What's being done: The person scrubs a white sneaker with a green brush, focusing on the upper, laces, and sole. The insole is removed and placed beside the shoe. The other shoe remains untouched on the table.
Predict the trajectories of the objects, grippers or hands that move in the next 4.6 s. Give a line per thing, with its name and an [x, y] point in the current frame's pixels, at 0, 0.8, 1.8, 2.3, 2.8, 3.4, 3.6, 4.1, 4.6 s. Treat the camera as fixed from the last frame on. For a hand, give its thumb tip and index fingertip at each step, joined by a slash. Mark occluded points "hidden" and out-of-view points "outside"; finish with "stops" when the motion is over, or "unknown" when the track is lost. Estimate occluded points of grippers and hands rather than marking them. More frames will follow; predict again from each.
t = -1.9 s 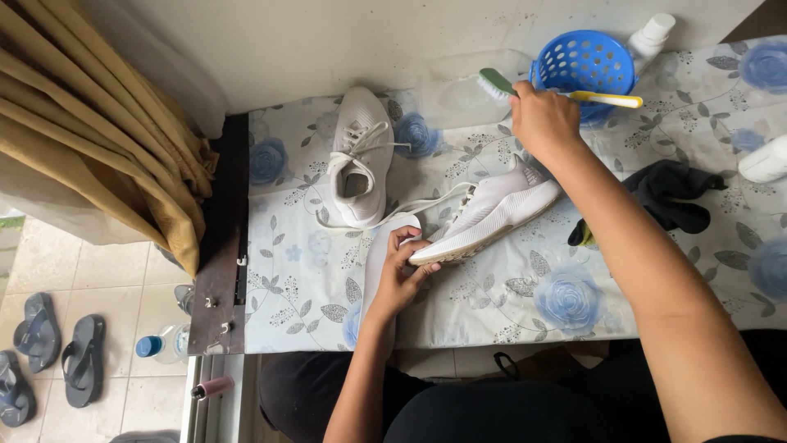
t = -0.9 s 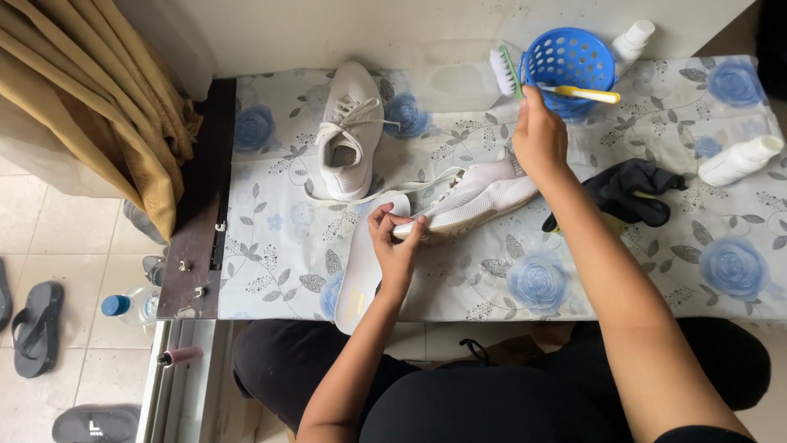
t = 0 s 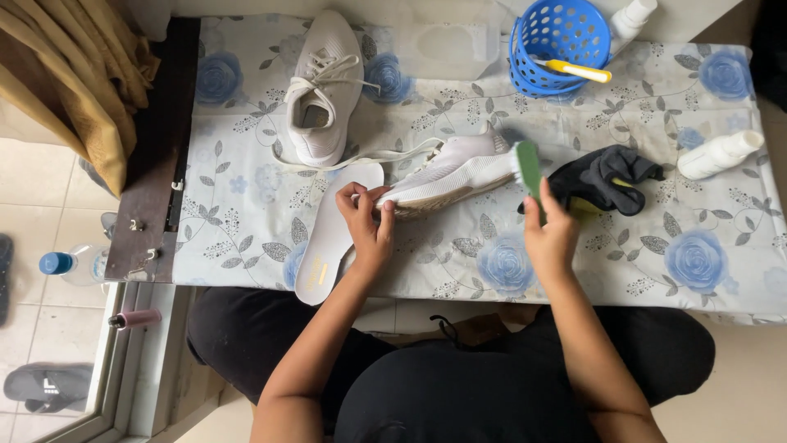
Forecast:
green scrubbing brush: [531, 178] [533, 177] [485, 210] [514, 195] [491, 208] [531, 191] [494, 218] [487, 218] [539, 192]
white sneaker with loose laces: [455, 172] [461, 173] [463, 173] [464, 175] [468, 178] [465, 188] [472, 185] stops
left hand: [389, 203]/[387, 193] [386, 205]/[393, 197] [385, 202]/[391, 204] [394, 199]/[389, 216] [399, 208]/[398, 205] [401, 226]/[407, 206] stops
right hand: [525, 203]/[539, 182] [533, 200]/[544, 181] [488, 233]/[496, 211] [513, 216]/[522, 193] [495, 231]/[500, 209] [532, 213]/[543, 192] [500, 239]/[506, 217] [492, 241]/[499, 218] [538, 210]/[554, 193]

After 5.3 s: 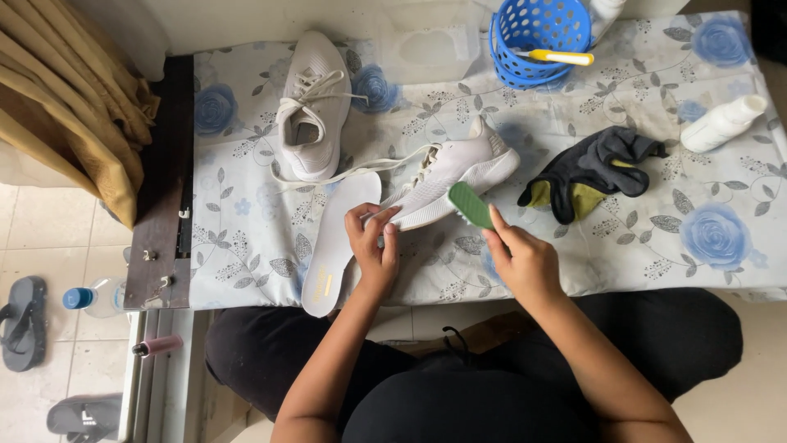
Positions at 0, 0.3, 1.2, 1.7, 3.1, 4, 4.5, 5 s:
green scrubbing brush: [477, 213] [492, 201] [486, 208] [483, 215] [533, 178] [525, 182] [488, 199] [504, 185]
right hand: [491, 231]/[494, 208] [500, 221]/[502, 199] [494, 229]/[495, 206] [492, 235]/[495, 213] [539, 201]/[547, 183] [526, 205]/[533, 185] [493, 216]/[498, 195] [504, 205]/[513, 186]

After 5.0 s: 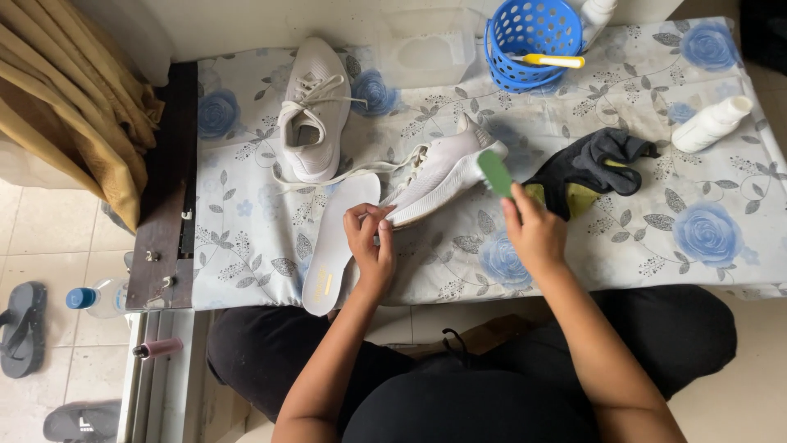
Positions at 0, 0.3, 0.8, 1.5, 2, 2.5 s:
green scrubbing brush: [500, 183] [480, 200] [532, 175] [521, 176] [518, 174] [479, 206]
right hand: [500, 202]/[509, 185] [486, 222]/[493, 201] [535, 196]/[545, 181] [525, 196]/[534, 181] [524, 196]/[529, 180] [486, 229]/[491, 209]

